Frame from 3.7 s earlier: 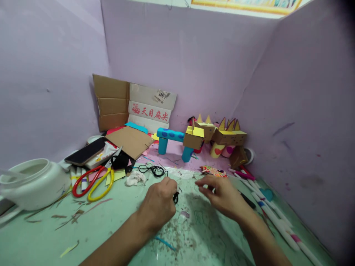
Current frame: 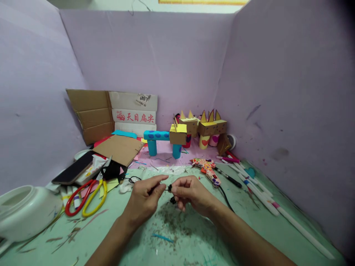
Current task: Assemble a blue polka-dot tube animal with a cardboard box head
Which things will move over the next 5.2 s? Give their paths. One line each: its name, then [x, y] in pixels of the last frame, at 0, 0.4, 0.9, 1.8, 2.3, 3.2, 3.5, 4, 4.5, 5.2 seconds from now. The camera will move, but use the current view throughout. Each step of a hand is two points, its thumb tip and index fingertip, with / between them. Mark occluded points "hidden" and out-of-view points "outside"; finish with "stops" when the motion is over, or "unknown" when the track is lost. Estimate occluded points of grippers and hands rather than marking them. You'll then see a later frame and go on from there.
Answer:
small black yarn tassel: [172, 198] [173, 199] [171, 186] [170, 189] [173, 194] [172, 186] [167, 196] [168, 201] [172, 182] [173, 179]
left hand: [164, 186]/[169, 179] [169, 186]/[169, 182] [168, 178]/[164, 193] [166, 181]/[163, 190] [171, 185]/[168, 197] [165, 188]/[168, 195] [168, 186]/[167, 195] [168, 189]/[168, 195] [171, 188]/[174, 199] [171, 184]/[175, 195]
right hand: [171, 191]/[173, 194] [169, 191]/[170, 193] [171, 186]/[169, 188] [171, 191]/[166, 192] [169, 195]/[164, 190] [172, 186]/[173, 190] [169, 197]/[171, 200] [169, 200]/[171, 203] [173, 181]/[175, 186] [173, 180]/[176, 186]

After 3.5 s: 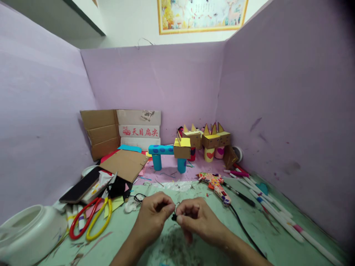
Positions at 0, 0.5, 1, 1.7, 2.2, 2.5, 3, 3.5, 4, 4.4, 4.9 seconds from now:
small black yarn tassel: [174, 217] [175, 223] [179, 200] [180, 198] [182, 202] [183, 205] [180, 216] [181, 223] [174, 205] [178, 205] [176, 203]
left hand: [175, 205]/[174, 215] [175, 208]/[175, 216] [178, 208]/[182, 220] [178, 203]/[183, 216] [178, 207]/[186, 214] [176, 206]/[181, 213] [175, 204]/[181, 202] [180, 209]/[175, 214] [174, 196]/[172, 201] [174, 196]/[170, 204] [171, 194]/[168, 202]
right hand: [177, 219]/[179, 221] [177, 222]/[179, 226] [179, 200]/[182, 206] [180, 198]/[183, 205] [180, 198]/[180, 202] [180, 196]/[181, 200] [176, 202]/[183, 211] [178, 210]/[184, 218] [176, 208]/[178, 215] [185, 193]/[180, 191] [174, 214]/[169, 197]

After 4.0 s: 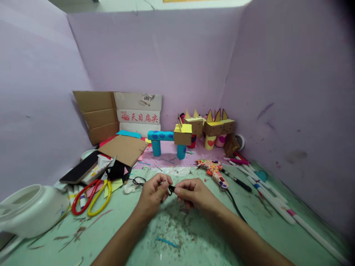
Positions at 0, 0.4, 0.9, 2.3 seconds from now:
small black yarn tassel: [171, 189] [175, 189] [174, 187] [178, 201]
left hand: [172, 181]/[169, 186] [172, 181]/[167, 188] [169, 179]/[165, 187] [176, 189]/[174, 193]
right hand: [173, 192]/[175, 198] [183, 179]/[178, 176] [171, 197]/[167, 182] [173, 190]/[173, 204]

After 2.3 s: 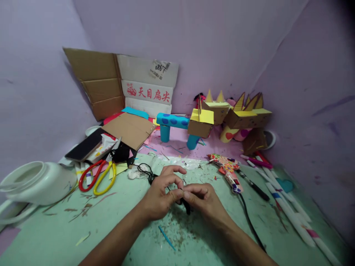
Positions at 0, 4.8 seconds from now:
small black yarn tassel: [186, 205] [186, 175]
right hand: [182, 192]/[179, 203] [200, 162]/[195, 162]

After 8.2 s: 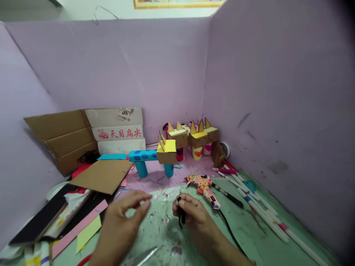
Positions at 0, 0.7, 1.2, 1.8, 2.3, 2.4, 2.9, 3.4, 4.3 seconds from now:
small black yarn tassel: [181, 213] [177, 252] [175, 241] [175, 243] [162, 243] [160, 247] [164, 263] [164, 247] [168, 242]
right hand: [178, 200]/[176, 205] [169, 240]/[167, 247] [167, 227]/[169, 238] [166, 229]/[170, 240] [165, 231]/[163, 220] [168, 228]/[159, 221] [171, 235]/[162, 239] [174, 229]/[168, 230] [173, 228]/[168, 232]

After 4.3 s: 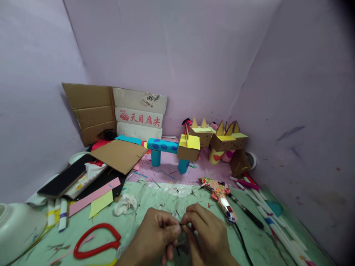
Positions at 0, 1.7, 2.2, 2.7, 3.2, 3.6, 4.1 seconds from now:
small black yarn tassel: [181, 238] [139, 130] [141, 131] [142, 132] [143, 135] [141, 133] [140, 133]
colorful patterned glue gun: [219, 193] [190, 142] [157, 133] [149, 133] [152, 135] [152, 134] [148, 135]
left hand: [186, 226]/[176, 241] [140, 130]/[140, 133] [139, 134]/[141, 137] [138, 135]/[142, 138] [140, 137]/[144, 138] [137, 136]/[141, 138] [136, 136]/[141, 137]
right hand: [187, 225]/[182, 228] [182, 153]/[190, 164] [154, 142]/[163, 146] [148, 141]/[154, 141] [156, 142]/[158, 142] [157, 142]/[159, 141] [153, 144]/[156, 142]

